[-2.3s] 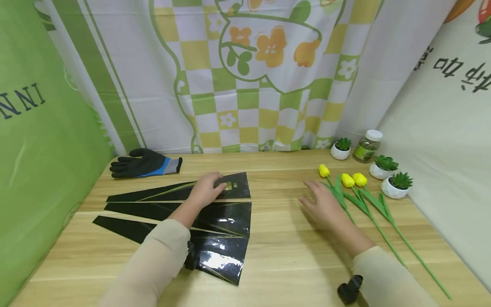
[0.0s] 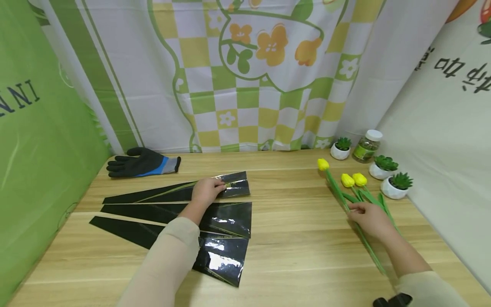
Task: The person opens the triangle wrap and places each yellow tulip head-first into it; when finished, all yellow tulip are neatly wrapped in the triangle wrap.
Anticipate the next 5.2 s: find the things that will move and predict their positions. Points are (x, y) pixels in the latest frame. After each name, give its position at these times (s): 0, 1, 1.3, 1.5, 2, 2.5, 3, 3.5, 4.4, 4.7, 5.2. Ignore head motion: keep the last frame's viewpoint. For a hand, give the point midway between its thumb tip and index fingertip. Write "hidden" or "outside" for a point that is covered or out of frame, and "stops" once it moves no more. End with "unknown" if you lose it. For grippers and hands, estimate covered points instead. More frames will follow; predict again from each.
yellow artificial tulip: (346, 206) (321, 168) (316, 170) (308, 171) (287, 174) (276, 176) (273, 177) (272, 182) stops
right hand: (350, 208) (312, 171) (303, 171) (296, 173) (276, 177) (265, 179) (263, 180) (263, 185) (281, 178) (284, 179) (281, 184)

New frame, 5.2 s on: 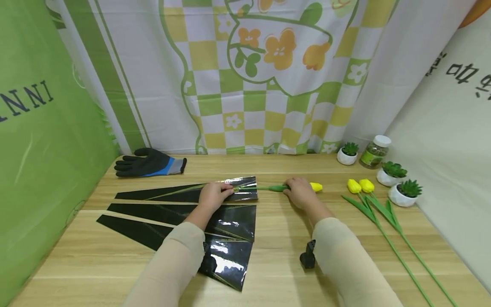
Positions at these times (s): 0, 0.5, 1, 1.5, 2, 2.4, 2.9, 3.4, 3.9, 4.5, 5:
yellow artificial tulip: (275, 188) (261, 189) (259, 191) (259, 191) (258, 191) (244, 190) (234, 189) (223, 188) (216, 191) (211, 192) (209, 192)
right hand: (286, 187) (272, 188) (270, 188) (294, 182) (297, 186) (285, 182) (273, 183) (264, 184) (260, 188) stops

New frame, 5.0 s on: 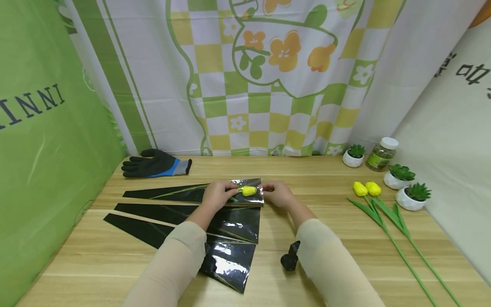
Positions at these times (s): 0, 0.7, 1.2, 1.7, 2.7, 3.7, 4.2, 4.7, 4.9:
yellow artificial tulip: (213, 193) (215, 191) (213, 189) (209, 186) stops
yellow artificial tulip: (381, 223) (381, 223) (381, 223) (385, 227) (382, 230) (332, 197) (321, 193) stops
left hand: (242, 188) (251, 188) (248, 185) (244, 181) (236, 185) (243, 215) (244, 219) stops
right hand: (263, 190) (304, 197) (357, 215) (385, 226) (382, 230) (329, 203) (318, 198) (313, 198) (313, 197)

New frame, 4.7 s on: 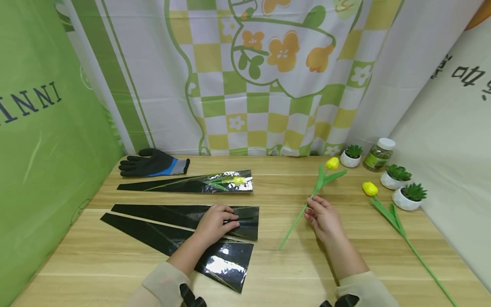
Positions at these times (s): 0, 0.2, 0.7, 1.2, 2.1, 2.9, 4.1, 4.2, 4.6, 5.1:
yellow artificial tulip: (314, 193) (315, 193) (325, 194) (325, 195) (305, 203) (286, 206) (283, 214) stops
right hand: (311, 198) (311, 197) (315, 196) (315, 196) (292, 203) (274, 208) (283, 207) (286, 205) (296, 208) (296, 211)

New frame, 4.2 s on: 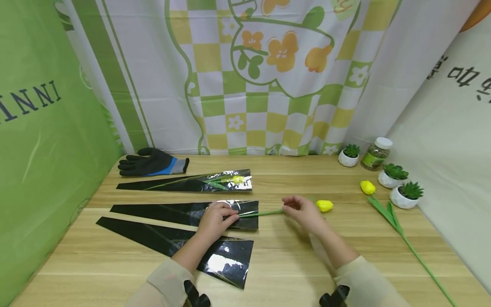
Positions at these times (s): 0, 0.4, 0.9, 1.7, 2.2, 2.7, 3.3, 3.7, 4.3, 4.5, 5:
yellow artificial tulip: (283, 211) (285, 210) (286, 211) (265, 213) (264, 213) (263, 213) (262, 213) (252, 211) (237, 211) (233, 212) (225, 212)
right hand: (286, 203) (295, 207) (296, 209) (276, 210) (286, 207) (305, 201) (304, 206) (295, 205) (279, 206) (277, 207) (269, 208)

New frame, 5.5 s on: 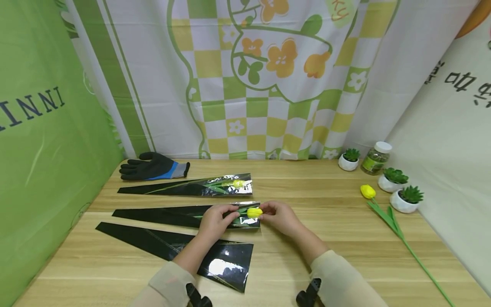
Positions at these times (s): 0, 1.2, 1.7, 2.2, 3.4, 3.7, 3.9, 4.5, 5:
yellow artificial tulip: (215, 216) (206, 214) (202, 208) stops
yellow artificial tulip: (401, 236) (401, 236) (401, 236) (401, 233) (392, 233) (378, 223) (369, 218) (345, 204) (330, 204)
black triangular flower wrap: (189, 216) (188, 213) (187, 208) stops
left hand: (243, 210) (241, 208) (239, 202) (238, 200) (237, 230) (241, 246) (243, 254) (246, 249) (249, 242)
right hand: (262, 213) (278, 209) (331, 211) (390, 224) (392, 232) (378, 223) (368, 217) (344, 206) (329, 206)

